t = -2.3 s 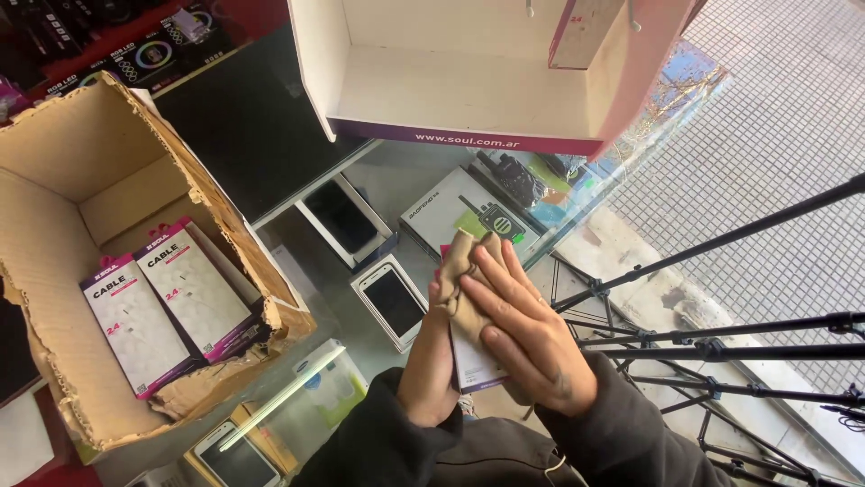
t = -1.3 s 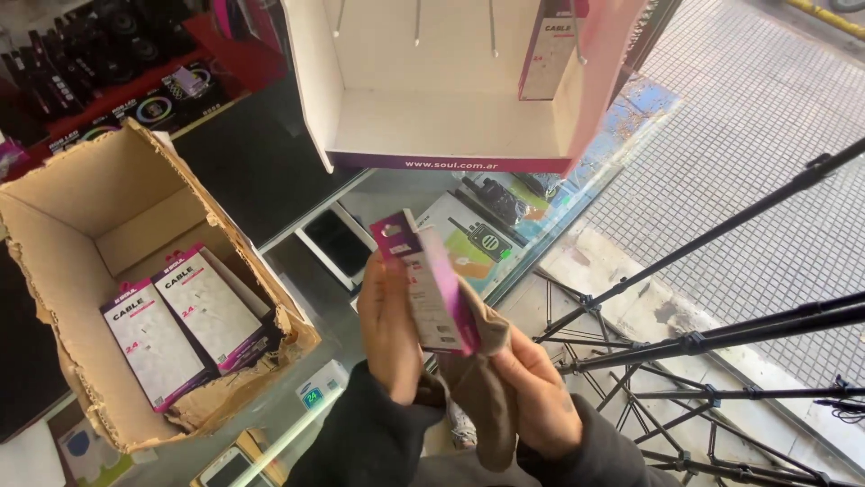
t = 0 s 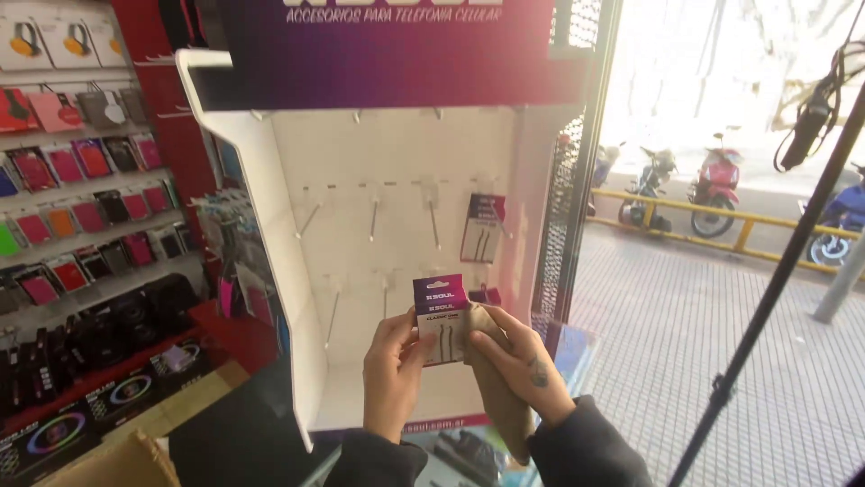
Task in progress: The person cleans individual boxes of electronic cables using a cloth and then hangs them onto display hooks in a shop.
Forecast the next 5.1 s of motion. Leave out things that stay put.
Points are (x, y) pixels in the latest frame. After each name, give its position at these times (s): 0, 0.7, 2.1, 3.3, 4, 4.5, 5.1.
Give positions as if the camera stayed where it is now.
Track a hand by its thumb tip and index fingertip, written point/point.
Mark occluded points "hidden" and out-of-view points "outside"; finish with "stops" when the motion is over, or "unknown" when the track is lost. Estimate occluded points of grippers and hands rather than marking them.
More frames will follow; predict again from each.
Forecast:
beige cleaning cloth: (497, 379) (480, 344) (460, 332) outside outside outside outside
short Soul Classic cable box: (442, 321) (442, 284) (438, 227) hidden hidden hidden hidden
left hand: (429, 336)/(421, 306) (428, 297)/(422, 269) (431, 267)/(396, 246) outside outside outside outside
right hand: (471, 337)/(470, 303) (463, 291)/(459, 284) (453, 286)/(463, 258) outside outside outside outside

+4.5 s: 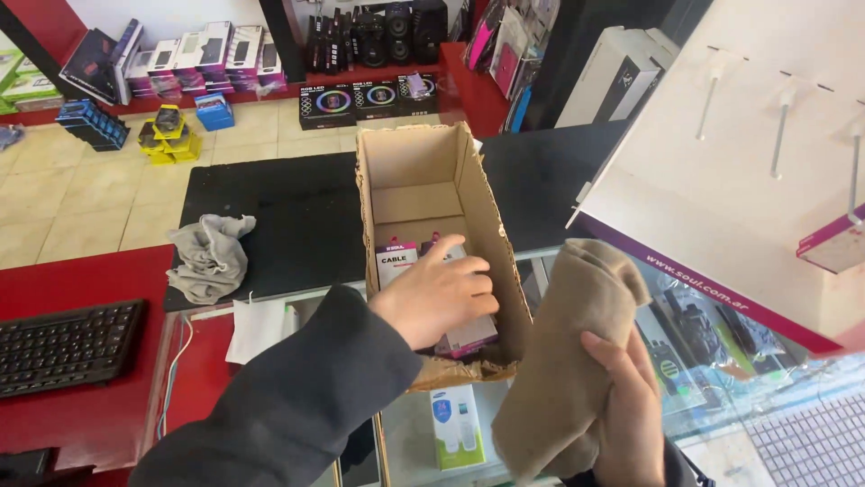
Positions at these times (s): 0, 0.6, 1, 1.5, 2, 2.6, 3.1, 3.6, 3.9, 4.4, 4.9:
beige cleaning cloth: (570, 354) (576, 295) (636, 393) outside outside (761, 384) (701, 404) (687, 382) (693, 389) (771, 388) (791, 390)
white and magenta cable box: (459, 300) (515, 337) (558, 435) outside outside (681, 457) (676, 400) (679, 399) (685, 407) (701, 468) (722, 452)
left hand: (445, 293)/(471, 311) (526, 404)/(544, 401) (581, 478)/(550, 374) (667, 486)/(688, 454) (698, 486)/outside (685, 468)/(683, 433) (647, 366)/(682, 366) (681, 386)/(673, 372) (696, 395)/(687, 378) (651, 394)/(731, 476) (703, 414)/(734, 412)
right hand: (585, 339)/(587, 304) (545, 330)/(551, 267) (595, 431)/(600, 377) outside (768, 483)/(764, 435) (754, 434)/(759, 391) (698, 446)/(690, 408) outside outside (730, 435)/(712, 374) (798, 420)/(798, 369)

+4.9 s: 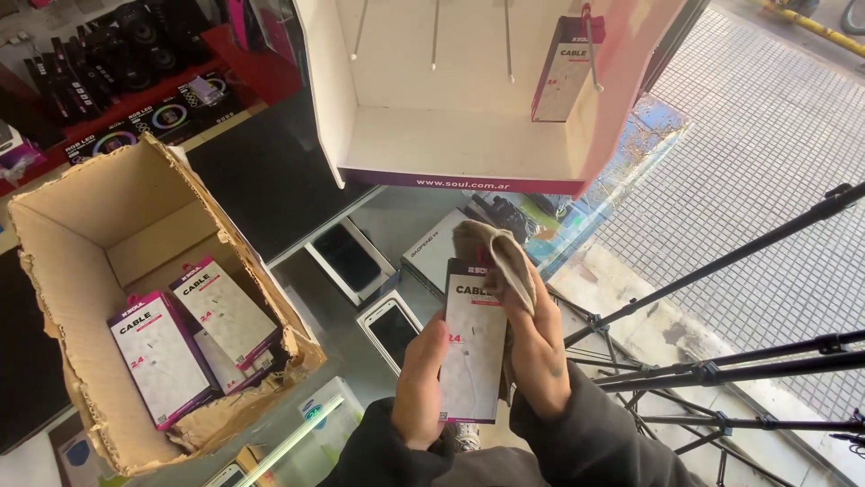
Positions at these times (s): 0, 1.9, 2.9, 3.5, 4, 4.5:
beige cleaning cloth: (500, 260) (418, 359) (468, 270) (445, 300) (475, 322) (465, 296)
white and magenta cable box: (474, 341) (421, 289) (478, 346) (455, 348) (467, 379) (462, 350)
left hand: (439, 321)/(479, 298) (383, 294)/(447, 287) (451, 323)/(491, 288) (431, 326)/(462, 347) (458, 363)/(500, 347) (444, 329)/(481, 320)
right hand: (509, 283)/(503, 237) (431, 388)/(413, 369) (475, 328)/(470, 282) (461, 349)/(456, 304) (475, 335)/(486, 269) (475, 329)/(456, 290)

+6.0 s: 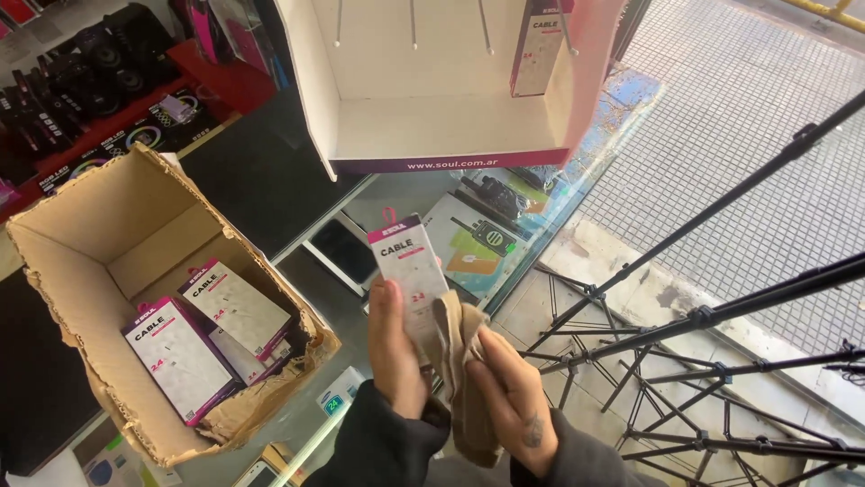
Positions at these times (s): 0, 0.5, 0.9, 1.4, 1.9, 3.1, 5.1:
beige cleaning cloth: (462, 365) (551, 384) (553, 251) (520, 168) (509, 139) (501, 140) hidden
white and magenta cable box: (415, 284) (505, 363) (509, 211) (476, 136) (475, 96) (471, 47) (471, 47)
white and magenta cable box: (236, 308) (236, 308) (236, 308) hidden hidden hidden (230, 288)
left hand: (389, 287)/(410, 269) (503, 319)/(512, 319) (504, 210)/(497, 189) (468, 128)/(461, 103) (462, 88)/(460, 74) (453, 71)/(454, 73) (263, 315)/(285, 298)
right hand: (478, 361)/(478, 323) (533, 313)/(504, 302) (527, 183)/(515, 165) (493, 97)/(483, 101) (494, 68)/(491, 80) (497, 111)/(494, 98) unknown

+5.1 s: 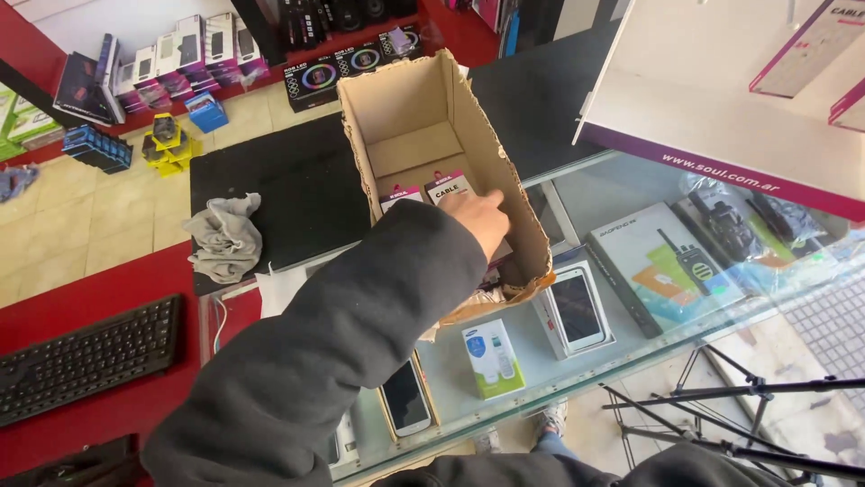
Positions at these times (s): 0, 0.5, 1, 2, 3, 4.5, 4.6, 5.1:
beige cleaning cloth: hidden hidden hidden hidden (740, 369) (728, 255) (723, 255) (745, 256)
white and magenta cable box: (462, 210) (464, 213) (482, 237) (580, 321) (730, 296) (718, 354) (710, 352) (703, 342)
left hand: (476, 245)/(495, 239) (472, 245)/(489, 249) (474, 224)/(484, 232) (626, 404)/(621, 400) (757, 275)/(768, 263) (686, 271)/(740, 272) (689, 275)/(730, 267) (673, 268)/(719, 288)

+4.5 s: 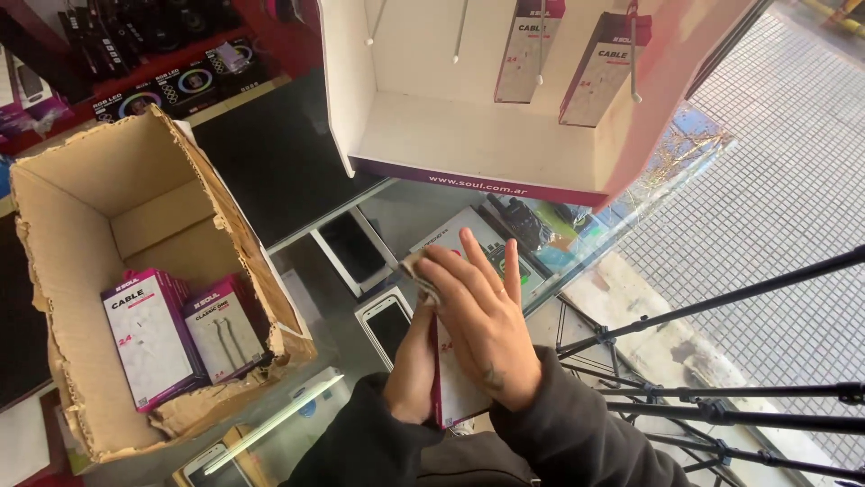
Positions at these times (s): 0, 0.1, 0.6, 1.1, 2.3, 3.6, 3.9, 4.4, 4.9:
beige cleaning cloth: (424, 273) (422, 273) (441, 269) (484, 304) (424, 394) (473, 292) (472, 286) (461, 342) (465, 307)
white and magenta cable box: (459, 358) (455, 358) (443, 351) (443, 359) (425, 325) (461, 372) (465, 374) (458, 350) (453, 380)
left hand: (419, 286)/(472, 272) (424, 289)/(465, 269) (400, 289)/(459, 291) (400, 290)/(471, 291) (383, 273)/(443, 278) (450, 309)/(471, 298) (446, 303)/(469, 298) (419, 296)/(451, 280) (479, 381)/(496, 337)
right hand: (445, 299)/(421, 268) (440, 285)/(422, 263) (456, 289)/(439, 269) (483, 316)/(483, 285) (442, 425)/(406, 420) (479, 323)/(473, 305) (483, 316)/(474, 290) (462, 369)/(454, 347) (465, 304)/(459, 284)

